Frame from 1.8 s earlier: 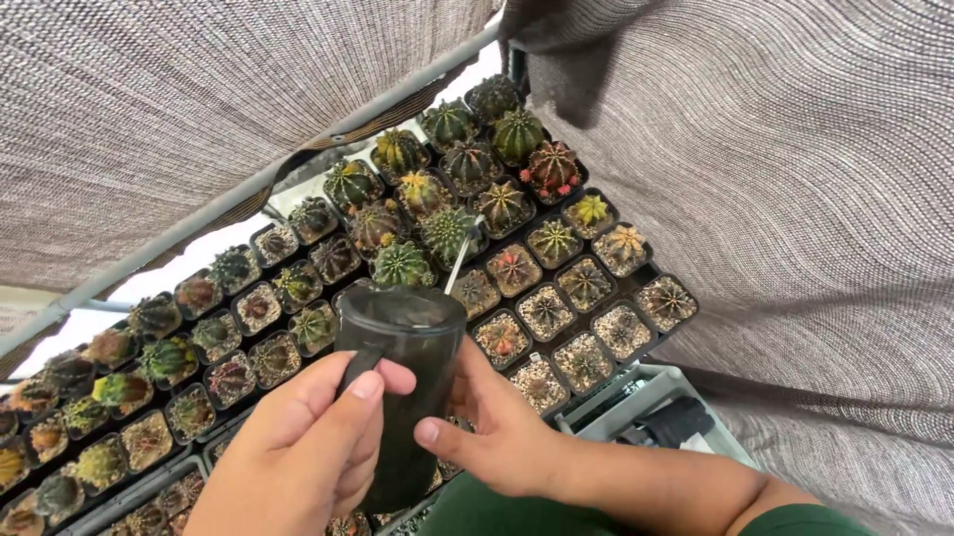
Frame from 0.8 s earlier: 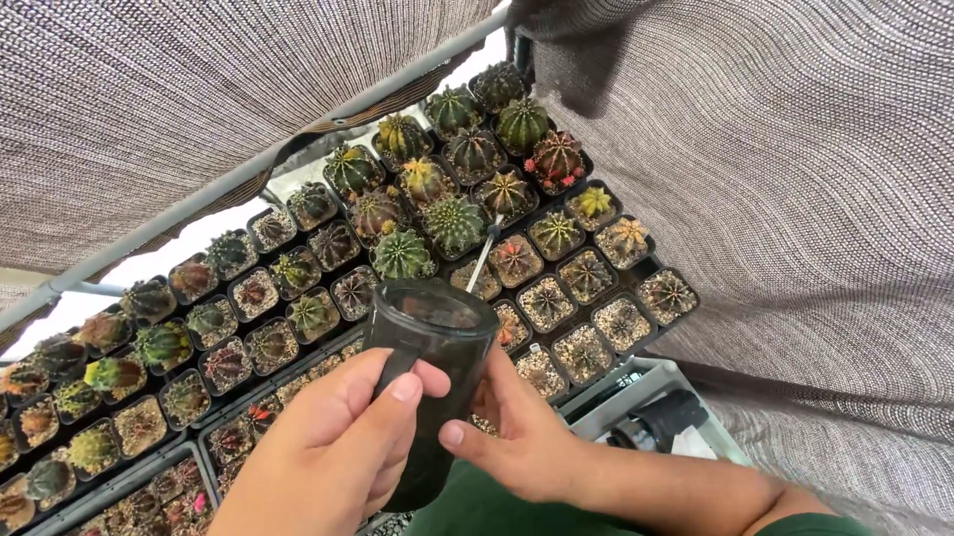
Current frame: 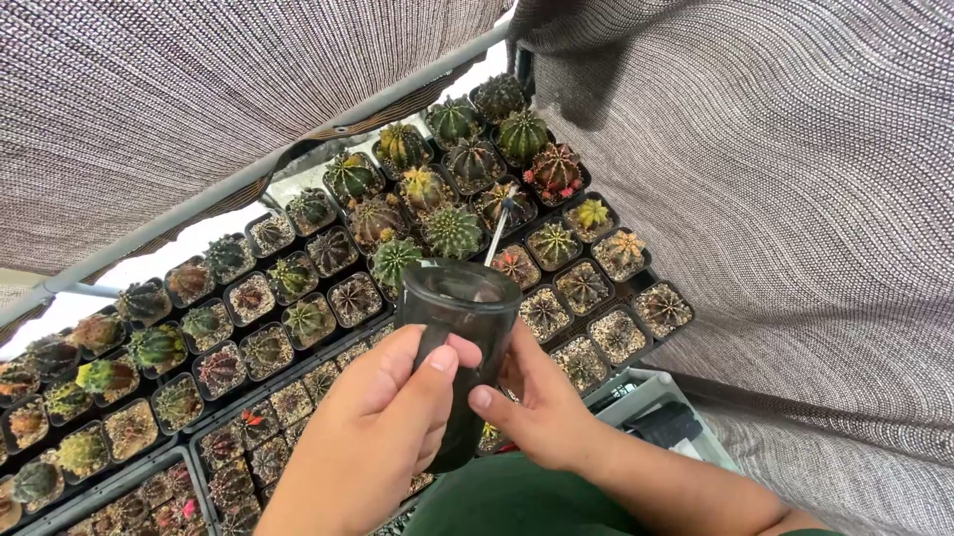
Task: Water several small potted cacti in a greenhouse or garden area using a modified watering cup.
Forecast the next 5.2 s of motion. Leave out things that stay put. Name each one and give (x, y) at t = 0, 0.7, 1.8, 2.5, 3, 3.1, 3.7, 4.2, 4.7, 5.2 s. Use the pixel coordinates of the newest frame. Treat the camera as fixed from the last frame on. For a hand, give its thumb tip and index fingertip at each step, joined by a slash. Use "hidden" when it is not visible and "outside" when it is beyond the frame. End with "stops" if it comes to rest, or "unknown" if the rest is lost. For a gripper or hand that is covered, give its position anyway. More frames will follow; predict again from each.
dark translucent watering cup with thin spout: (455, 354) (404, 328) (404, 300) (437, 264) (477, 257) (488, 269) (476, 360) (460, 388) (503, 336) (573, 263)
left hand: (451, 357)/(471, 361) (401, 325)/(421, 330) (386, 305)/(408, 309) (418, 243)/(445, 261) (491, 272)/(511, 277) (509, 298)/(524, 298) (490, 425)/(492, 422) (417, 345)/(480, 342) (454, 296)/(516, 293) (520, 243)/(586, 241)
right hand: (476, 396)/(474, 310) (432, 366)/(426, 288) (428, 361)/(426, 266) (465, 320)/(468, 227) (490, 348)/(510, 235) (500, 372)/(517, 252) (470, 433)/(532, 316) (433, 477)/(513, 349) (479, 401)/(518, 345) (556, 284)/(608, 247)

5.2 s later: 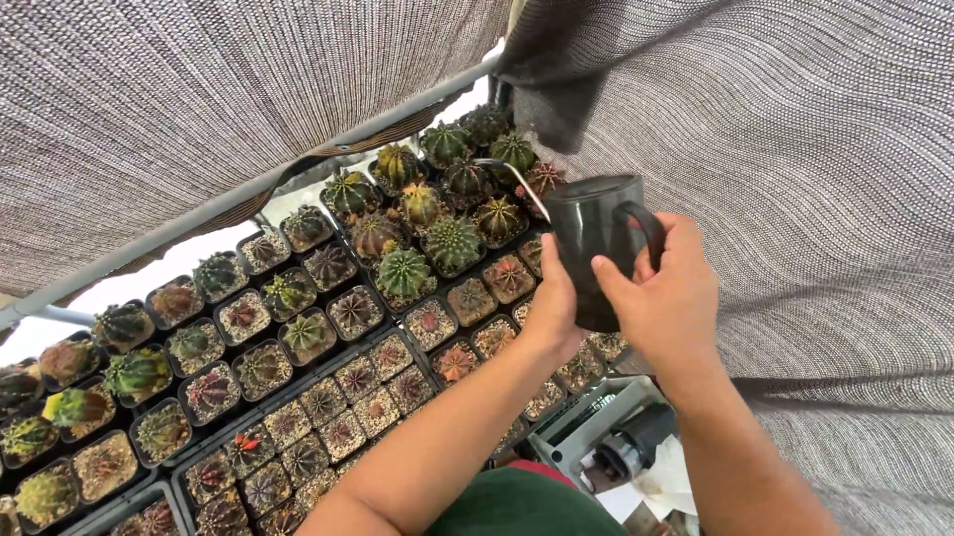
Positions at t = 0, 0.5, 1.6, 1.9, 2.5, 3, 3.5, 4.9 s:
dark translucent watering cup with thin spout: (601, 250) (622, 225) (571, 178) (576, 172) (586, 163) (569, 162) (556, 143) (591, 142)
left hand: (546, 240)/(601, 237) (562, 221)/(623, 226) (516, 174)/(582, 180) (524, 172)/(586, 177) (537, 166)/(600, 168) (517, 166)/(585, 164) (506, 148)/(574, 147) (537, 148)/(601, 155)
right hand: (597, 262)/(641, 228) (621, 232)/(659, 198) (559, 177)/(598, 142) (565, 163)/(606, 127) (586, 155)/(623, 119) (564, 157)/(600, 115) (554, 136)/(590, 95) (587, 134)/(628, 90)

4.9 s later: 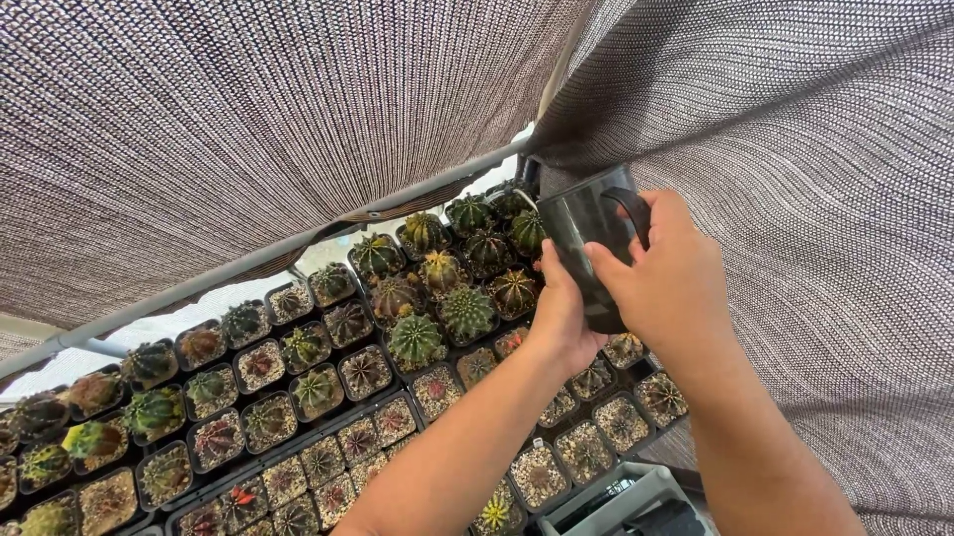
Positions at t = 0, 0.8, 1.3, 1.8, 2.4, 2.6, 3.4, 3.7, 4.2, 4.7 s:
dark translucent watering cup with thin spout: (599, 246) (529, 294) (479, 320) (453, 298) (470, 304) (487, 310) (524, 259) (540, 295) (546, 372) (530, 341)
left hand: (548, 242)/(612, 251) (479, 289)/(560, 291) (438, 316)/(522, 317) (413, 295)/(493, 289) (429, 299)/(510, 297) (445, 304)/(528, 302) (478, 263)/(551, 260) (491, 294)/(569, 290) (497, 360)/(582, 359) (484, 335)/(569, 333)
right hand: (590, 246)/(632, 208) (507, 305)/(550, 257) (452, 337)/(496, 280) (422, 314)/(464, 258) (440, 320)/(480, 267) (459, 324)/(501, 273) (510, 269)/(547, 224) (524, 304)/(562, 259) (526, 389)/(570, 337) (501, 354)/(546, 303)

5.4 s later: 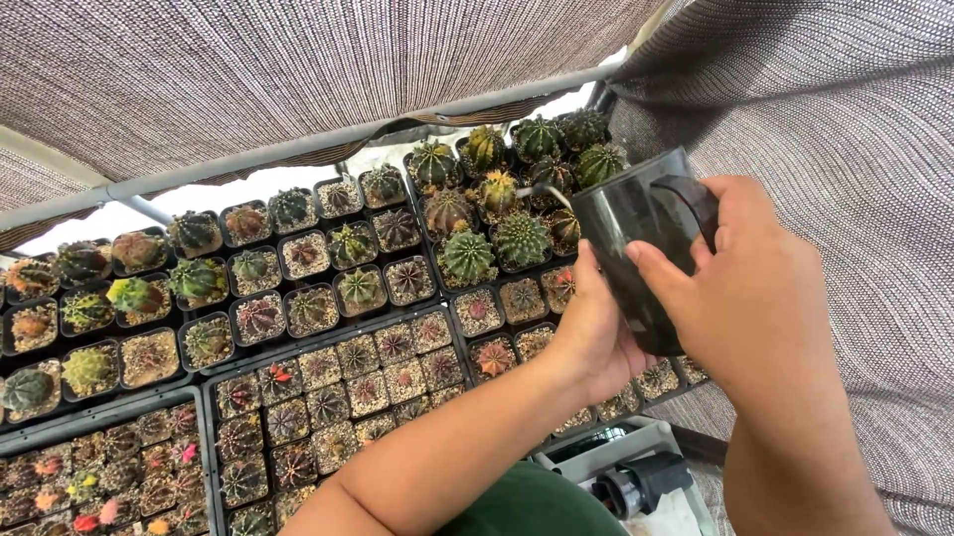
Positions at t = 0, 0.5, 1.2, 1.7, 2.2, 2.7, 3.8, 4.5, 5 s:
dark translucent watering cup with thin spout: (647, 247) (604, 274) (583, 222) (591, 237) (632, 267) (623, 329) (705, 353) (722, 288) (720, 315)
left hand: (587, 243)/(674, 260) (546, 266)/(638, 277) (532, 221)/(623, 240) (538, 237)/(628, 251) (570, 258)/(663, 276) (563, 309)/(658, 330) (636, 333)/(730, 362) (651, 279)/(740, 300) (647, 302)/(746, 327)
right hand: (637, 247)/(703, 192) (587, 276)/(646, 220) (567, 222)/(620, 163) (576, 233)/(630, 177) (614, 264)/(681, 209) (608, 334)/(679, 279) (701, 358)/(781, 310) (727, 292)/(802, 238) (718, 316)/(796, 262)

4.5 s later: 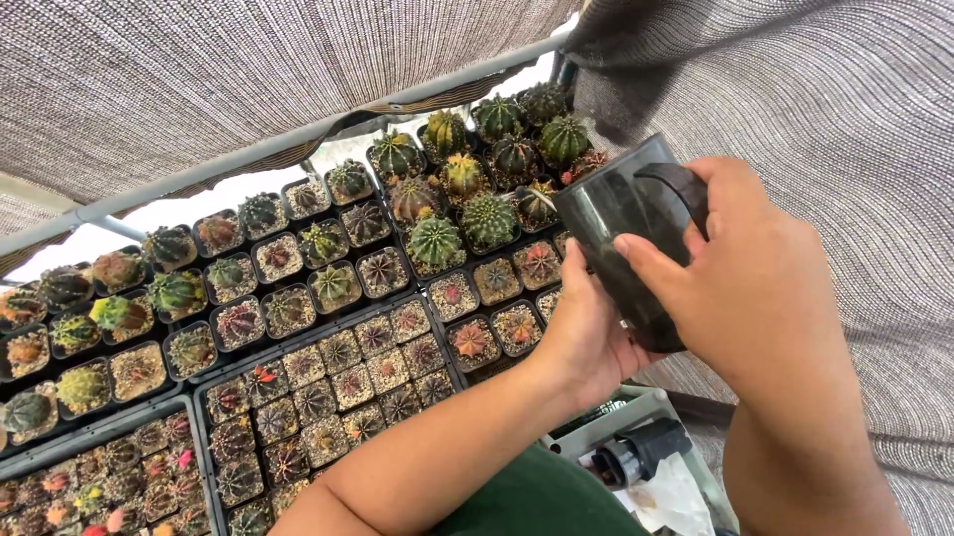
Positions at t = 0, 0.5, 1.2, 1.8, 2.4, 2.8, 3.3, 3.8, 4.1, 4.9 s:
dark translucent watering cup with thin spout: (637, 240) (636, 266) (566, 329) (495, 361) (448, 366) (434, 350) (438, 349) (466, 377) (496, 371) (580, 277)
left hand: (575, 240)/(670, 252) (573, 263)/(676, 278) (508, 318)/(612, 329) (447, 346)/(555, 357) (406, 351)/(516, 359) (393, 335)/(499, 338) (396, 336)/(506, 342) (420, 363)/(529, 367) (448, 355)/(554, 362) (520, 280)/(619, 282)
right hand: (627, 241)/(691, 178) (620, 266)/(685, 202) (537, 339)/(600, 278) (454, 378)/(508, 312) (402, 387)/(451, 318) (382, 371)/(434, 305) (388, 373)/(440, 304) (422, 399)/(474, 329) (455, 390)/(511, 323) (563, 281)/(622, 215)

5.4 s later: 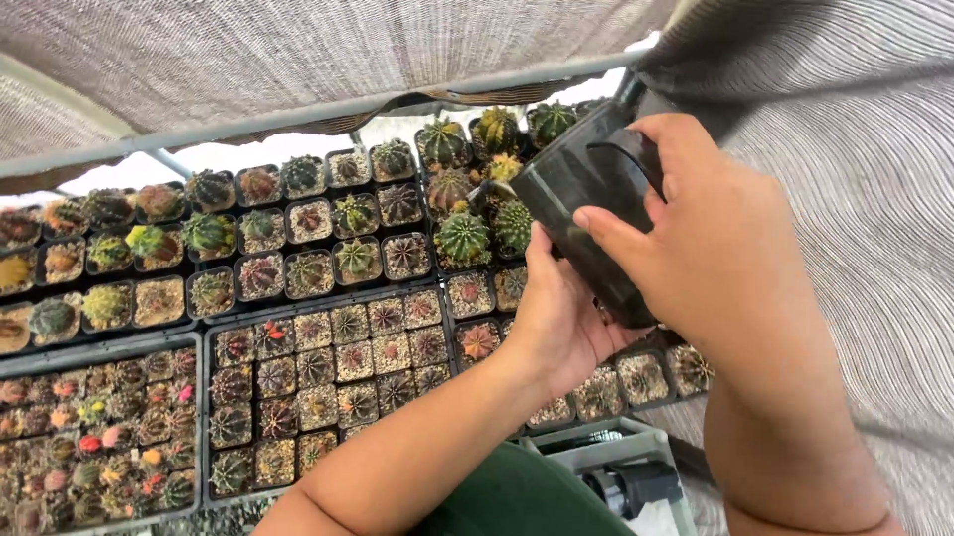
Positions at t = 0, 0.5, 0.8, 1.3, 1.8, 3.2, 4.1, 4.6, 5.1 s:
dark translucent watering cup with thin spout: (599, 213) (582, 179) (572, 176) (524, 202) (483, 201) (490, 110) (483, 97) (453, 112) (452, 144)
left hand: (538, 220)/(642, 233) (526, 185)/(629, 208) (518, 184)/(620, 202) (475, 210)/(581, 223) (439, 210)/(545, 228) (458, 127)/(556, 143) (449, 117)/(547, 129) (419, 132)/(518, 137) (418, 157)/(518, 165)
right hand: (587, 215)/(638, 142) (564, 176)/(610, 101) (550, 171)/(597, 91) (491, 194)/(531, 117) (443, 196)/(483, 118) (443, 100)/(470, 19) (440, 89)/(466, 5) (409, 107)/(433, 24) (410, 143)/(439, 62)

